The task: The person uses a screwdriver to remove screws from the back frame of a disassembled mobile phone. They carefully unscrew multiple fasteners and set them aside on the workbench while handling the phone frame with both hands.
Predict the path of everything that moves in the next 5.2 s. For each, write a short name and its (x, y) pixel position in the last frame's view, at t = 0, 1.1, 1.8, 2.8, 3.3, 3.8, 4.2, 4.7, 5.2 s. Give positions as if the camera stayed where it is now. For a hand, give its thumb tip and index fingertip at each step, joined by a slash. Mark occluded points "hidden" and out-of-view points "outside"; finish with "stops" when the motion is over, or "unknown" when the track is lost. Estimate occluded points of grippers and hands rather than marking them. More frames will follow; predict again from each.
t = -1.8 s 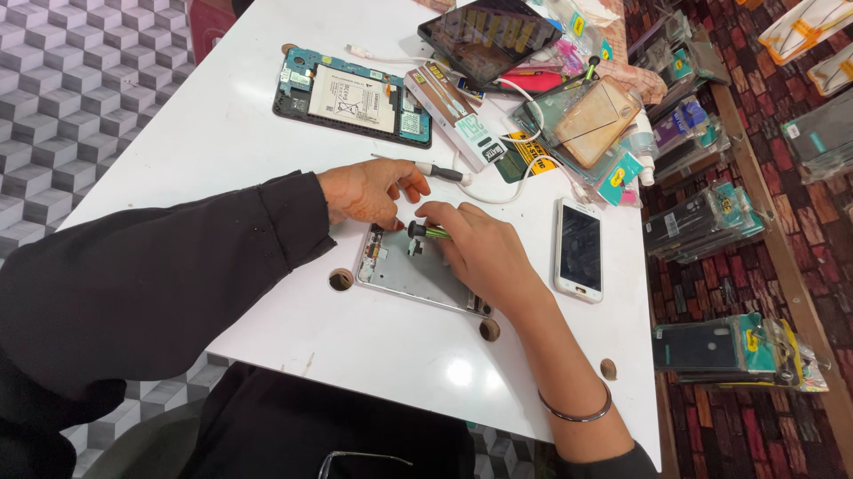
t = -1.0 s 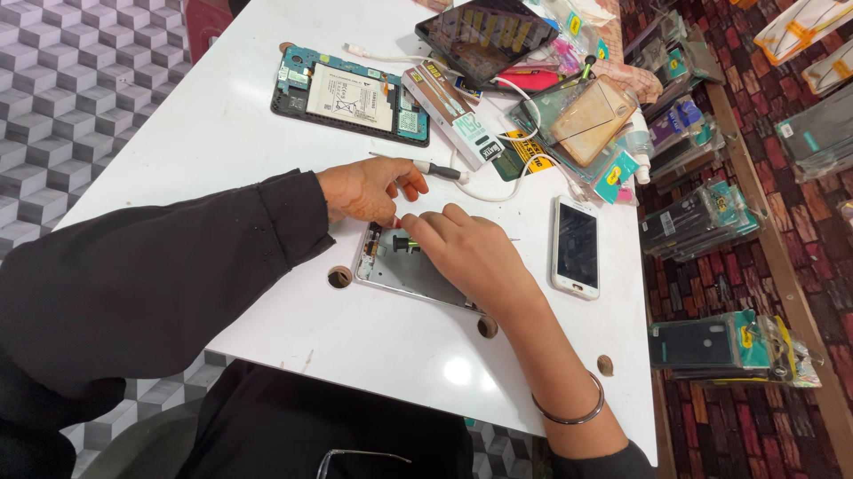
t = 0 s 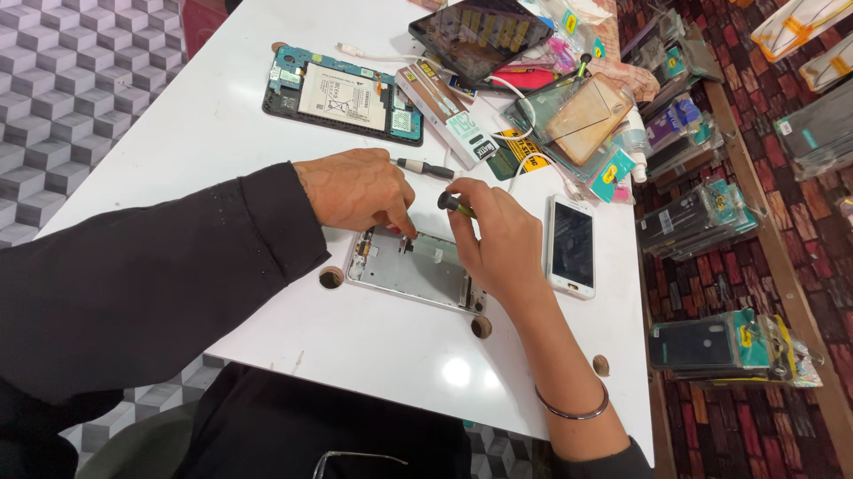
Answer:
green and black screwdriver: (461, 208) (462, 208) (425, 239) (453, 236) (447, 246) (462, 231) (520, 214) (520, 184) (458, 195)
left hand: (391, 230)/(411, 241) (391, 220)/(407, 224) (385, 217)/(393, 211) (391, 230)/(388, 211) (393, 232)/(390, 210) (391, 231)/(389, 211) (387, 227)/(390, 220) (388, 228)/(393, 221) (392, 230)/(396, 224)
right hand: (455, 208)/(455, 189) (454, 209)/(453, 192) (424, 247)/(410, 229) (445, 246)/(431, 230) (441, 255)/(429, 241) (474, 236)/(464, 221) (512, 223)/(511, 218) (503, 182)/(514, 163) (454, 198)/(497, 168)

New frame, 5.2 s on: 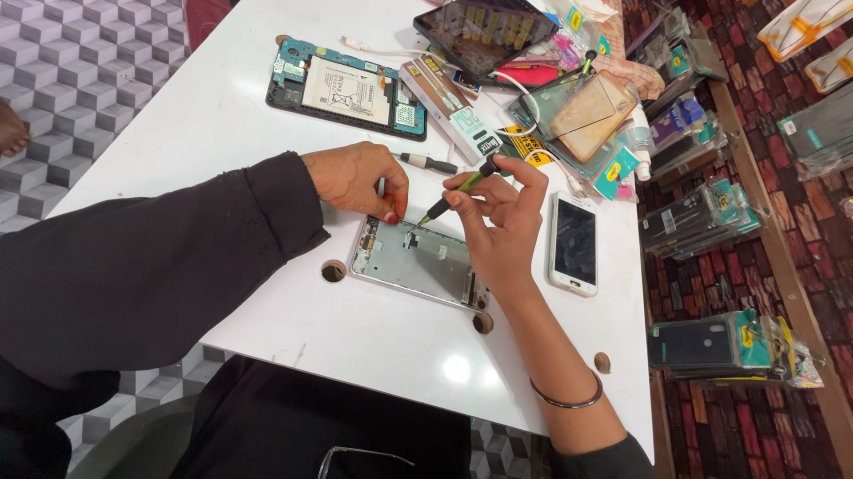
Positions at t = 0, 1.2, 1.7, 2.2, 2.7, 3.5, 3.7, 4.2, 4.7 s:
green and black screwdriver: (458, 190) (437, 195) (441, 196) stops
left hand: (391, 225)/(396, 219) (388, 223)/(396, 219) (389, 222)/(396, 219) (387, 221)/(397, 220) (389, 235)/(397, 221) (377, 258)/(396, 217) (379, 257)/(397, 218) (405, 237)/(396, 222) (404, 238)/(402, 226)
right hand: (454, 193)/(498, 163) (432, 209)/(461, 175) (436, 209)/(462, 174) (445, 203)/(469, 171) (442, 205)/(480, 167) (446, 205)/(481, 160) (435, 206)/(472, 160) (438, 209)/(480, 166) (437, 208)/(479, 161)

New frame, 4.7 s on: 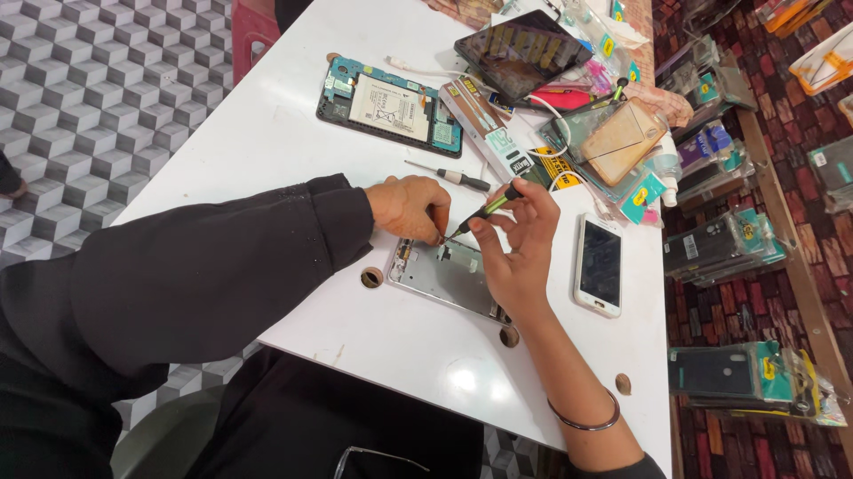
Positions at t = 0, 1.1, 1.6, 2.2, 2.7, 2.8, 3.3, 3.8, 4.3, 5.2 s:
green and black screwdriver: (486, 209) (492, 207) (496, 209) (503, 207) (507, 208) (508, 208) (567, 201) (548, 202) (526, 206) (520, 242)
tiny screw: hidden (448, 240) (448, 240) (448, 240) (454, 242) (454, 242) (454, 243) (456, 240) (459, 216) (486, 224)
left hand: (437, 246)/(434, 234) (440, 243)/(439, 234) (442, 243)/(441, 236) (442, 244)/(441, 234) (449, 247)/(456, 234) (447, 246)/(454, 237) (443, 239)/(448, 236) (438, 237)/(451, 233) (459, 216)/(451, 207) (479, 225)/(483, 186)
right hand: (474, 221)/(520, 179) (484, 219)/(526, 182) (478, 224)/(529, 187) (487, 220)/(539, 180) (498, 224)/(543, 177) (498, 224)/(542, 176) (552, 208)/(621, 192) (533, 213)/(596, 181) (516, 222)/(564, 181) (479, 225)/(486, 224)

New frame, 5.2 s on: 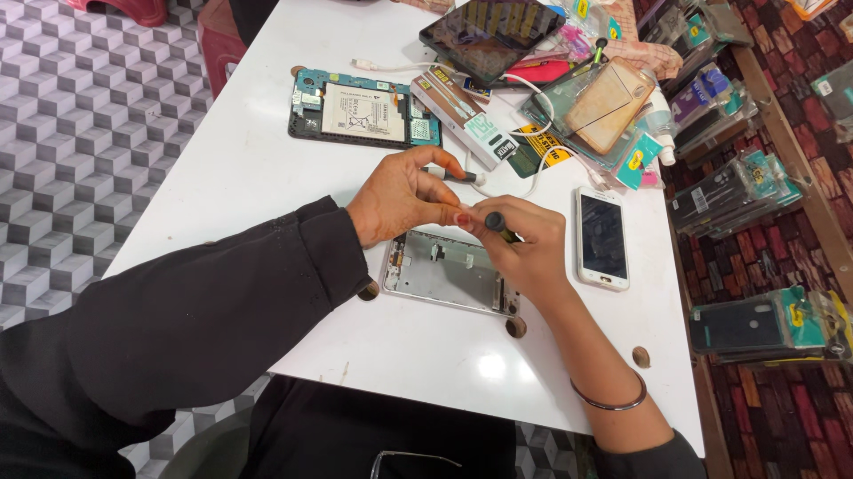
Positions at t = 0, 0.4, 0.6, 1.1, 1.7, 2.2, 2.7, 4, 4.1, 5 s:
green and black screwdriver: (505, 232) (511, 232) (524, 213) (555, 211) (612, 175) (521, 174) (466, 203) (434, 211) (437, 207) (441, 211)
tiny screw: (468, 218) (463, 227) (492, 224) (523, 223) (522, 223) hidden hidden hidden hidden hidden
left hand: (462, 220)/(461, 180) (455, 231)/(464, 197) (457, 217)/(457, 199) (452, 202)/(440, 197) (452, 201)/(440, 198) (447, 189)/(437, 187) (442, 188)/(435, 185) (438, 190)/(433, 186) (438, 192)/(435, 188) (445, 197)/(441, 201)
right hand: (461, 221)/(468, 218) (470, 226)/(471, 222) (499, 218)/(497, 216) (527, 223)/(544, 225) (604, 152)/(587, 167) (502, 193)/(569, 148) (448, 222)/(499, 175) (430, 226)/(453, 189) (433, 226)/(460, 186) (435, 230)/(471, 189)

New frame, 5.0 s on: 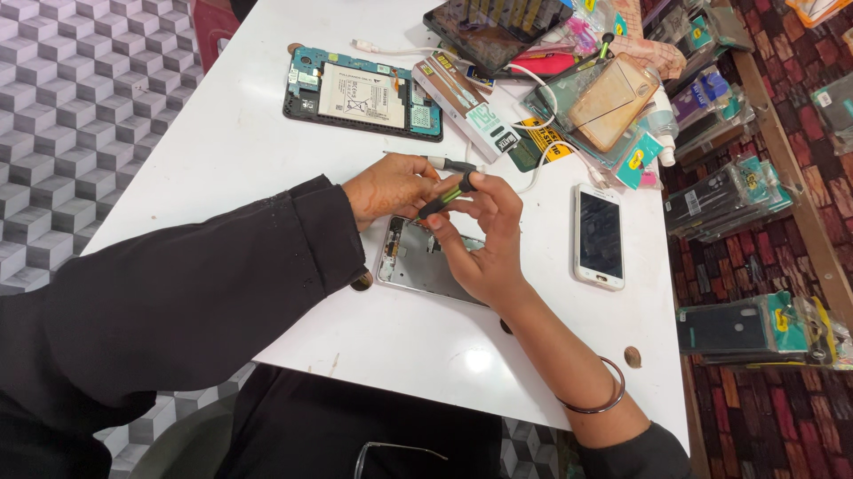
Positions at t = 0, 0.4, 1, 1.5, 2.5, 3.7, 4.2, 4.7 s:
green and black screwdriver: (444, 200) (446, 204) (451, 201) (433, 183) (433, 178) (439, 203) stops
left hand: (445, 186)/(440, 191) (440, 182)/(442, 186) (405, 215)/(428, 210) (414, 222)/(421, 207) (435, 225)/(403, 195) (388, 233)/(391, 213) stops
right hand: (436, 220)/(476, 179) (443, 216)/(474, 187) (445, 212)/(482, 184) (462, 219)/(480, 145) (413, 222)/(462, 157) (423, 221)/(464, 180) (421, 221)/(465, 179) (426, 224)/(470, 175)

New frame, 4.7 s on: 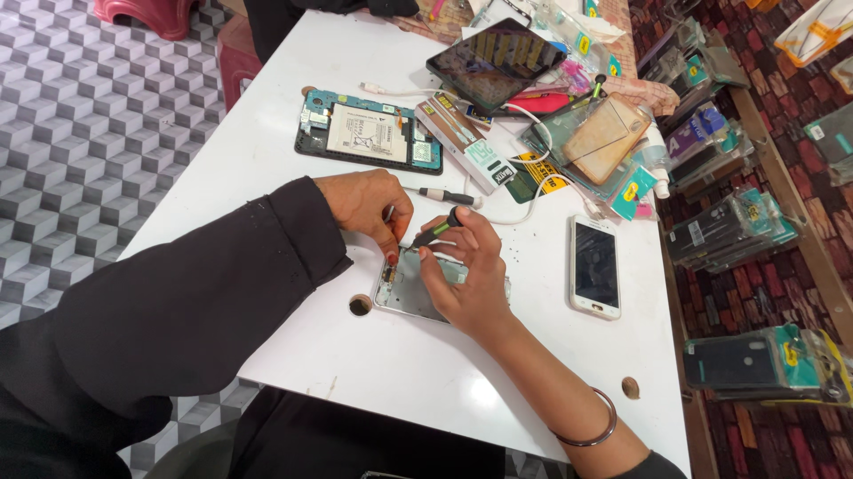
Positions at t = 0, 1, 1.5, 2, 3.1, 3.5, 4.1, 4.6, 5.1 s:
green and black screwdriver: (435, 232) (415, 238) (422, 233) (428, 215) (437, 211) stops
right hand: (424, 253)/(463, 208) (395, 250)/(427, 214) (414, 246)/(434, 207) (424, 237)/(447, 186) (437, 228)/(460, 181) (427, 231)/(457, 189) (433, 232)/(462, 186) (432, 228)/(472, 183) (430, 230)/(465, 186)

